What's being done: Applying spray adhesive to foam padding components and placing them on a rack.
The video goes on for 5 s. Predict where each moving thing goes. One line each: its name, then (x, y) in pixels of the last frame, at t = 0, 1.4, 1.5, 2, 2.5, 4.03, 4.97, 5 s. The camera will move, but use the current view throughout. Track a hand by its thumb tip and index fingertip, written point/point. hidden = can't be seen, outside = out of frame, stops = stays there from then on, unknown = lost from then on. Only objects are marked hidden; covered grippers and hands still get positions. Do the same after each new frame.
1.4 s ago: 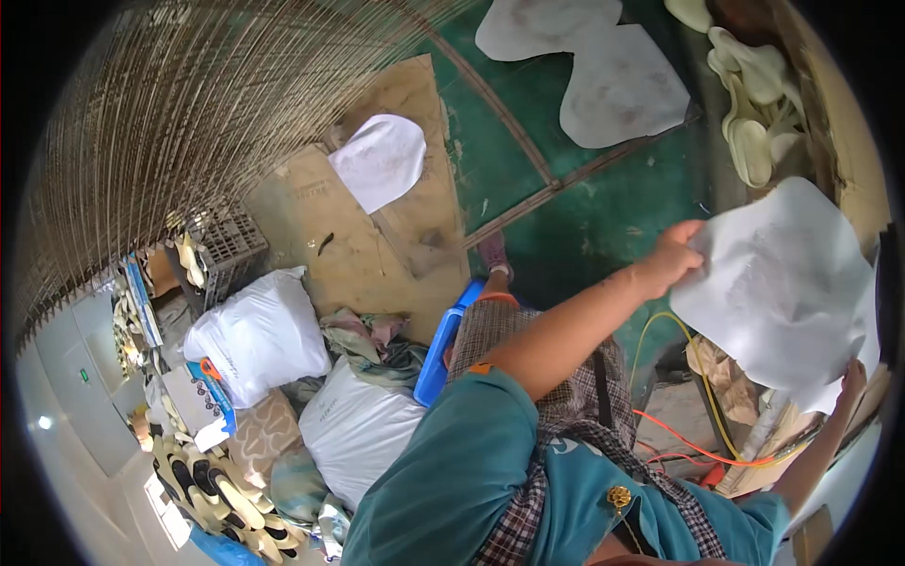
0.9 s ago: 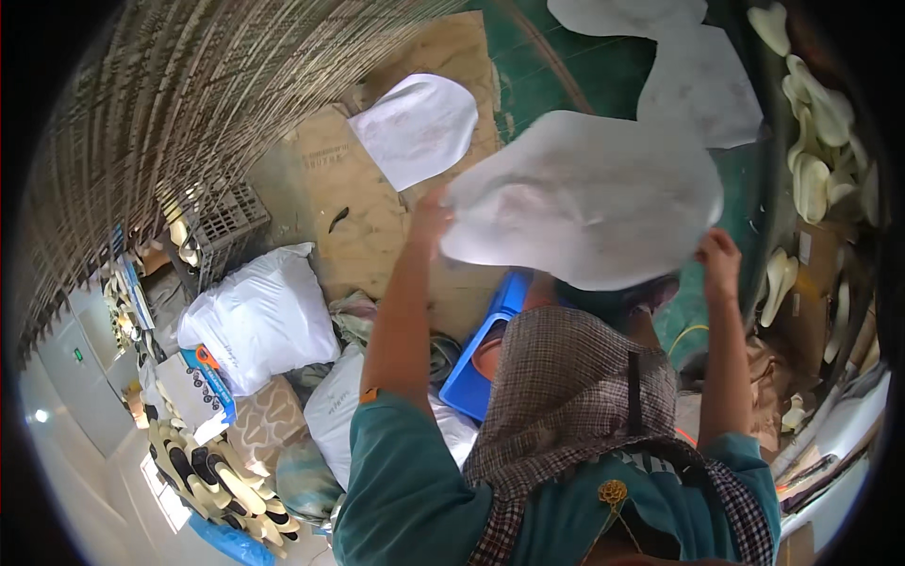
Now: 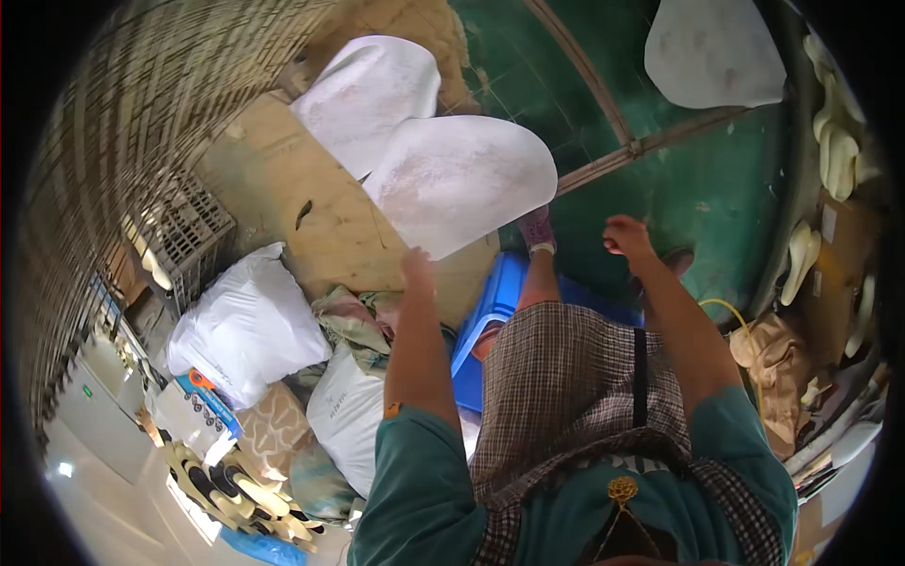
metal spray gun with hoses: hidden (835, 491) (835, 491) (828, 466) hidden hidden hidden hidden
left hand: (419, 247)/(416, 238) (545, 246)/(533, 224) (654, 229)/(649, 201) unknown
right hand: (607, 232)/(606, 221) (815, 457)/(822, 451) (820, 491)/(828, 490) (822, 464)/(829, 465) unknown

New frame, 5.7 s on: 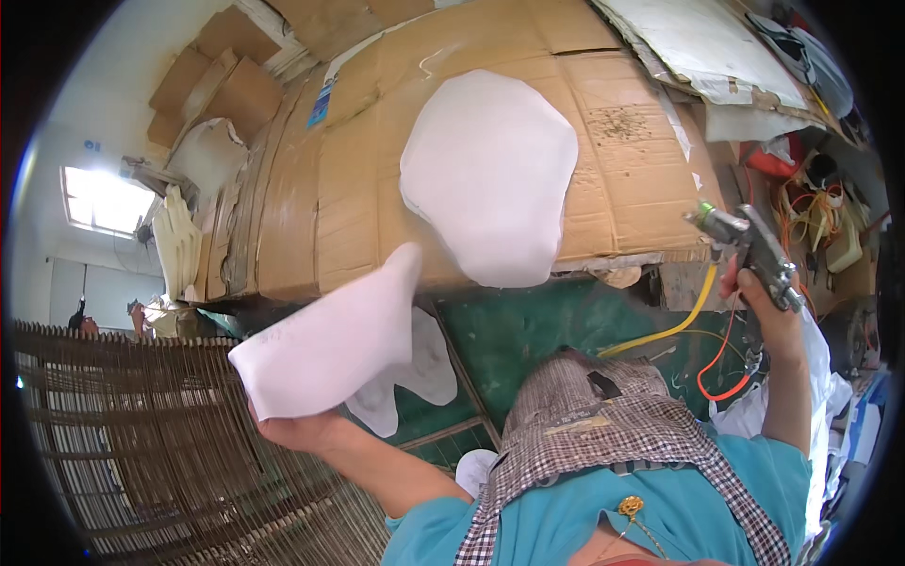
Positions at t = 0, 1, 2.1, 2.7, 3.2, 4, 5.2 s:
white foam-backed sheet: (332, 347) (345, 419) (341, 390) (365, 407) (393, 435) (415, 464) (394, 458)
metal spray gun with hoses: (754, 252) (760, 280) (722, 348) (697, 211) (583, 189) stops
left hand: (252, 394)/(251, 361) (256, 455)/(250, 432) (260, 425)/(261, 399) (278, 441)/(279, 421) (348, 497)/(342, 477) (405, 522)/(406, 519) (490, 325)/(484, 313)
right hand: (741, 274)/(739, 224) (739, 313)/(736, 289) (704, 388)/(701, 323) (683, 240)/(680, 225) (468, 368)/(470, 384) (383, 437)/(381, 432) (484, 254)/(485, 248)

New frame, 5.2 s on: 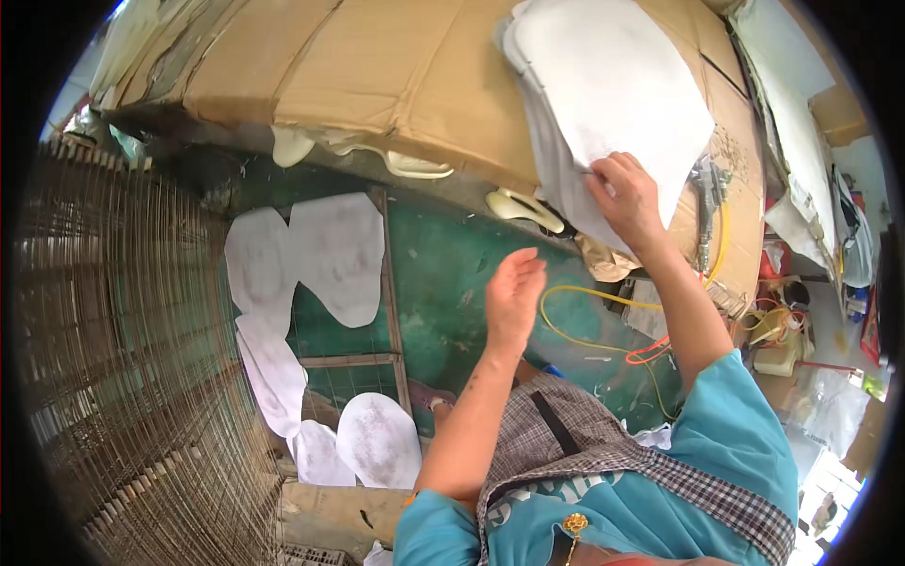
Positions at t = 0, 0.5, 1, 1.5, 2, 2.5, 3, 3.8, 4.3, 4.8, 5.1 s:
white foam-backed sheet: (611, 96) (599, 143) (497, 253) (320, 396) (323, 375) (310, 379) stops
metal spray gun with hoses: (708, 191) (708, 191) hidden hidden hidden hidden hidden (716, 192) (782, 224) (873, 389) (872, 383)
wire mesh rack shelf: hidden hidden hidden hidden hidden hidden (230, 446) (323, 393) (453, 428) stops
left hand: (540, 273)/(530, 251) (561, 269)/(546, 239) (435, 383)/(414, 342) (336, 434)/(329, 425) (320, 424)/(318, 422) (276, 437)/(274, 435) (223, 475)/(224, 466) (396, 383)/(388, 375) (431, 330)/(424, 315) (624, 210)/(630, 174) (524, 259)/(520, 230)
right hand: (594, 180)/(601, 174) (683, 95)/(694, 89) (652, 93)/(628, 83) (333, 329)/(331, 326) (382, 348)/(382, 342) (403, 351)/(403, 344) (475, 331)/(472, 323) (707, 213)/(716, 192) (747, 237)/(750, 232) (821, 394)/(830, 339) (823, 385)/(832, 340)

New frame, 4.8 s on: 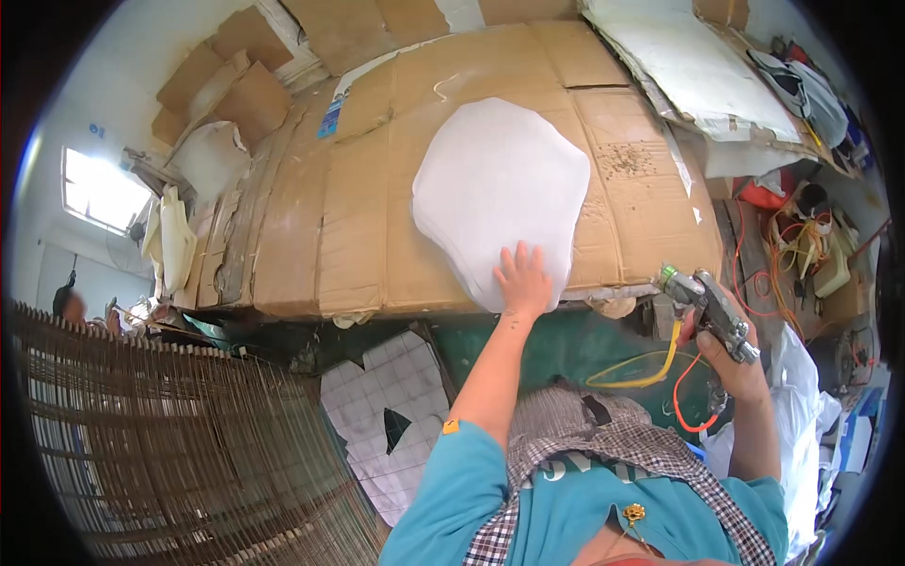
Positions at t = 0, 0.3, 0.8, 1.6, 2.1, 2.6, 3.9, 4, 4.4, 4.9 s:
white foam-backed sheet: (501, 198) (501, 198) (501, 198) (501, 198) (505, 201) (503, 201) (364, 429) (359, 430) (357, 424) (354, 404)
metal spray gun with hoses: (711, 311) (730, 299) (753, 317) (737, 351) (747, 303) (754, 346) (740, 369) (735, 357) (748, 369) (731, 394)
left hand: (545, 277)/(536, 250) (491, 344)/(481, 327) (467, 408)/(465, 404) (493, 296)/(481, 286) (491, 285)/(483, 287) (506, 290)/(500, 285) (245, 441)/(235, 407) (237, 450)/(229, 415) (248, 446)/(242, 413) (247, 427)/(248, 401)
right hand: (700, 340)/(698, 283) (716, 326)/(718, 276) (733, 345)/(738, 302) (725, 378)/(730, 326) (729, 333)/(728, 305) (741, 383)/(742, 330) (730, 393)/(731, 337) (725, 386)/(726, 333) (734, 398)/(740, 350) (721, 417)/(730, 364)

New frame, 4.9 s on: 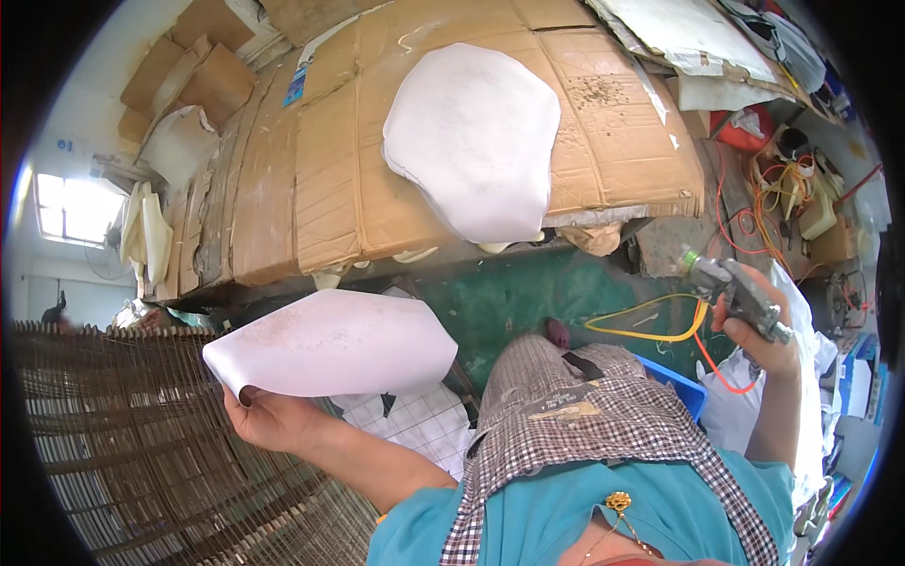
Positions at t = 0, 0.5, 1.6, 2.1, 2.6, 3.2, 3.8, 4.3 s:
white foam-backed sheet: (335, 347) (332, 352) (345, 338) (365, 348) (317, 353) (337, 361) stops
white foam-backed sheet: (472, 139) (472, 139) (472, 139) (472, 139) (472, 139) (472, 139) (472, 149) (471, 167)
metal spray gun with hoses: (735, 294) (748, 237) (612, 127) (509, 312) (463, 342) (467, 350) (641, 171) (608, 158)
left hand: (227, 388)/(225, 359) (236, 379)/(235, 350) (261, 368)/(259, 358) (321, 358)/(313, 356) (305, 375)/(292, 373) (373, 324)/(368, 321) (484, 226)/(469, 224) (442, 276)/(445, 278)
right hand: (729, 319)/(729, 263) (732, 263)/(731, 237) (604, 143)/(603, 140) (503, 327)/(491, 308) (459, 354)/(451, 336) (464, 360)/(453, 341) (632, 181)/(634, 156) (565, 103)/(565, 82)

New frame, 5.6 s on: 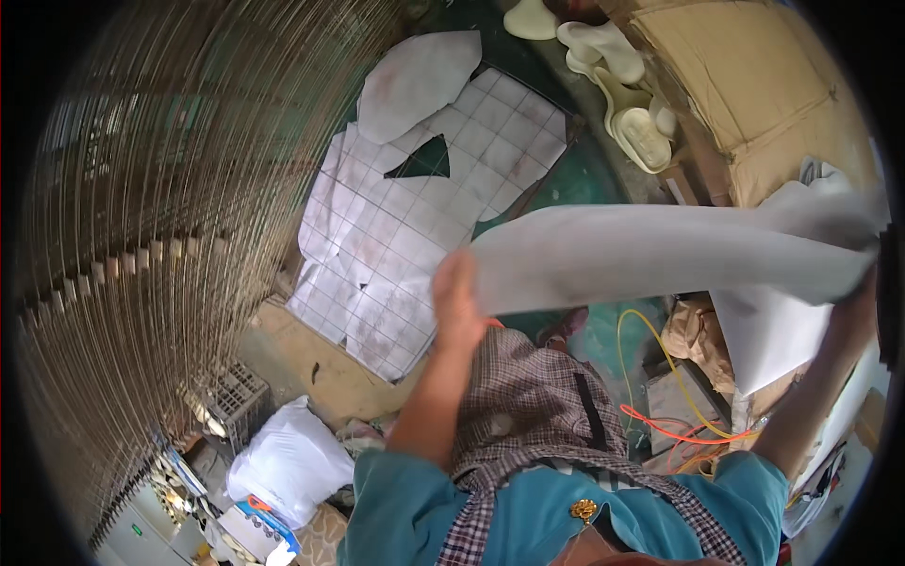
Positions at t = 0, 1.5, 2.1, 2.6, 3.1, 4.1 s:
white foam-backed sheet: (665, 255) (462, 134) (490, 135) (515, 140) stops
white foam-backed sheet with brown face: (771, 325) (589, 252) (582, 243) (578, 270) (704, 318) (780, 239)
metal spray gun with hoses: (821, 430) (821, 430) (821, 430) (821, 430) (821, 430) (779, 376)
left hand: (466, 261)/(471, 255) (474, 198)/(466, 189) (488, 166)/(486, 163) (530, 264)/(521, 275) (661, 234)/(663, 207) (780, 284)/(798, 254)
right hand: (848, 237)/(839, 216) (557, 269)/(562, 254) (584, 272)/(588, 276) (606, 316)/(606, 309) (807, 392)/(818, 368) (772, 381)/(793, 377)

